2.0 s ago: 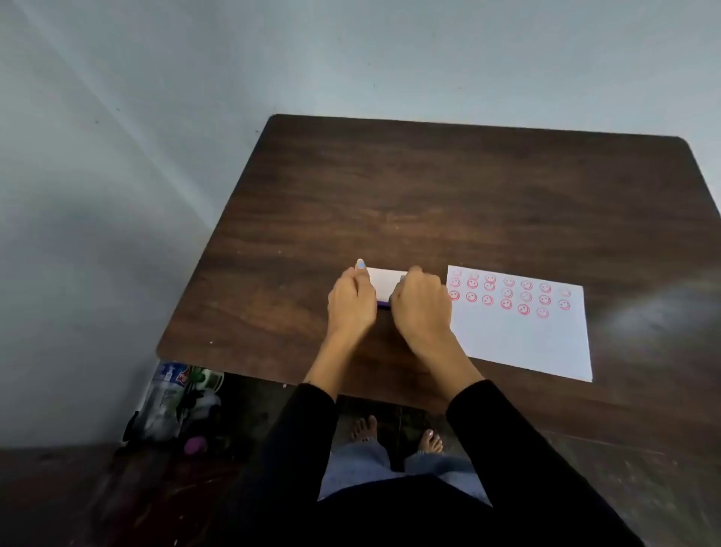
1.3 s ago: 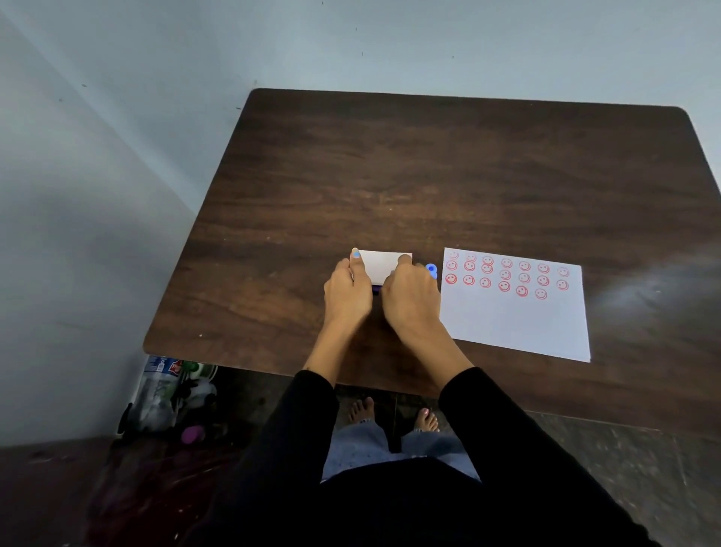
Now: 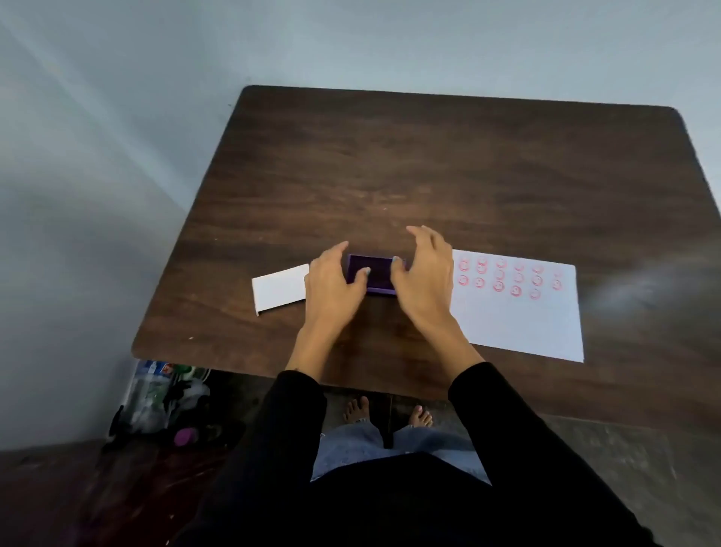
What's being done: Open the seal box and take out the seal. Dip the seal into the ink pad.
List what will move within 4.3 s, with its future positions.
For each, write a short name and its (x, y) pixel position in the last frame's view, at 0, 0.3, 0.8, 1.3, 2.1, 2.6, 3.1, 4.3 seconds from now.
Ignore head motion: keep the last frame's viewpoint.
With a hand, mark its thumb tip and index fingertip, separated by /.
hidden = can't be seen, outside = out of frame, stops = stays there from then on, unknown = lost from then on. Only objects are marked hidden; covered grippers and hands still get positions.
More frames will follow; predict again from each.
small blue seal stamp: (424, 273) (425, 274) (425, 267) (431, 261) (460, 233) (414, 250) (374, 272) (373, 273)
round blue seal cap: (418, 278) (419, 276) (421, 271) (424, 268) (424, 296) (424, 296) hidden hidden
left hand: (365, 267)/(344, 240) (415, 293)/(401, 253) (429, 273)/(417, 258) (427, 273)/(418, 262) (443, 306)/(408, 259) (400, 296)/(342, 251) (387, 296)/(339, 262) (384, 296)/(341, 263)
right hand: (399, 257)/(409, 226) (423, 273)/(424, 262) (429, 252)/(431, 251) (428, 257)/(438, 244) (465, 232)/(453, 228) (415, 250)/(418, 239) (376, 275)/(374, 258) (372, 275)/(376, 264)

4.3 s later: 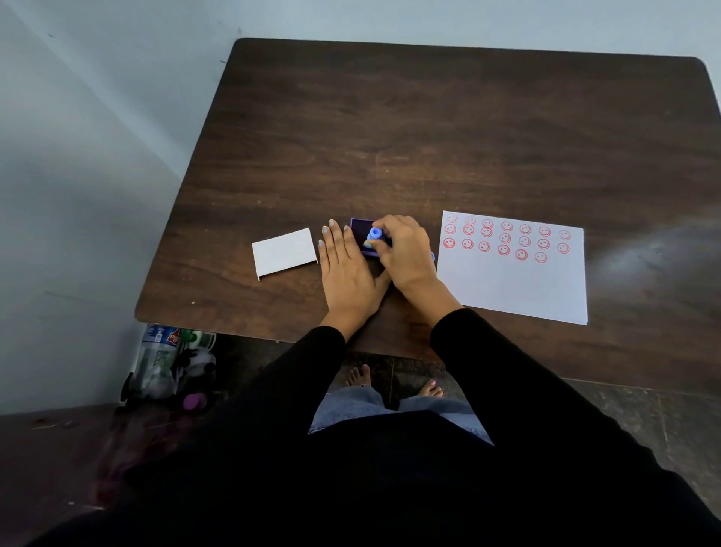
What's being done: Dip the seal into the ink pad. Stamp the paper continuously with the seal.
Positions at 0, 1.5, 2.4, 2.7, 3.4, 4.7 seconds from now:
small blue seal stamp: (374, 237) (375, 235) (565, 226) (592, 252) (578, 256) (569, 259)
left hand: (386, 260)/(341, 227) (390, 262)/(342, 224) (464, 270)/(450, 202) (461, 280)/(453, 208) stops
right hand: (373, 238)/(377, 228) (376, 239)/(374, 227) (572, 225)/(555, 225) (604, 250)/(596, 249) (576, 254)/(586, 248) (558, 256)/(575, 250)

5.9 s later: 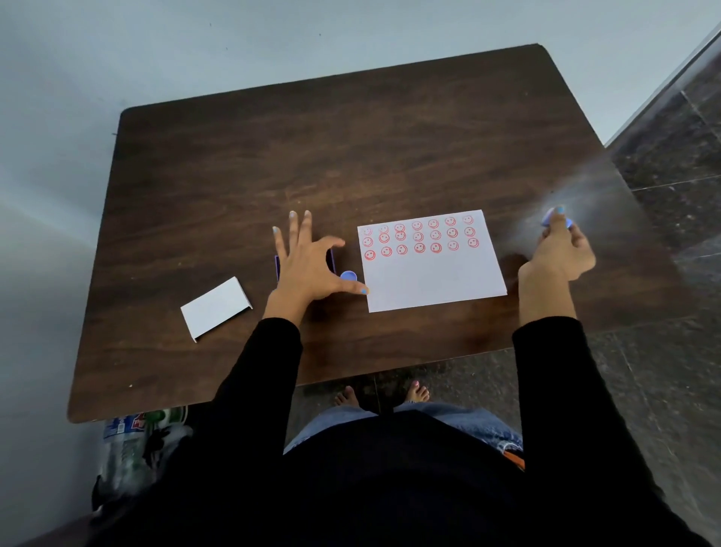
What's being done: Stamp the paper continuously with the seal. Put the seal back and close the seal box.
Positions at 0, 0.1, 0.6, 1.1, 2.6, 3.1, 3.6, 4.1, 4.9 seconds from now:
white ink pad lid: (215, 307) (215, 307) (215, 307) (215, 307) (215, 307) (215, 307) (215, 307) (210, 308) (239, 273)
small blue seal stamp: (555, 219) (558, 219) (554, 215) (377, 204) (338, 239) (348, 255) (354, 254) stops
round blue seal cap: (349, 276) (349, 276) (347, 274) (340, 238) (333, 247) (347, 263) (353, 260) stops
left hand: (364, 284)/(342, 239) (358, 291)/(339, 254) (351, 281)/(342, 267) (344, 241)/(333, 231) (335, 250)/(324, 230) (309, 262)/(302, 234) (304, 260)/(300, 236) (220, 260)/(203, 257) (202, 288)/(182, 290)
right hand: (553, 210)/(543, 217) (557, 211)/(546, 219) (555, 203)/(540, 212) (373, 199)/(374, 197) (332, 238)/(331, 232) (346, 260)/(337, 249) (354, 259)/(343, 247) (299, 227)/(299, 213) (263, 286)/(256, 259)

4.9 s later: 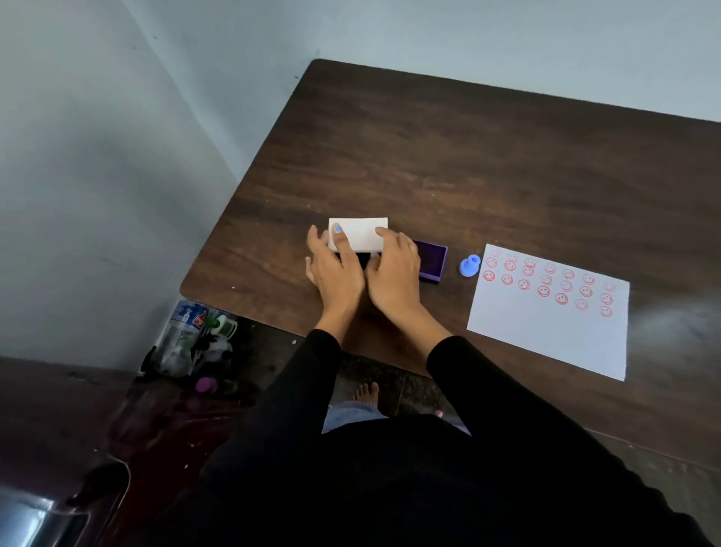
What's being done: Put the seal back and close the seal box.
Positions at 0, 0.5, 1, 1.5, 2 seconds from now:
white ink pad lid: (358, 235) (417, 248) (415, 254) stops
left hand: (331, 234)/(311, 227) (385, 242)/(370, 229) (383, 265)/(368, 231) (388, 265)/(378, 232) (392, 275)/(380, 234)
right hand: (377, 255)/(381, 229) (431, 272)/(446, 245) (432, 274)/(442, 255) (429, 275)/(441, 258) (444, 272)/(455, 251)

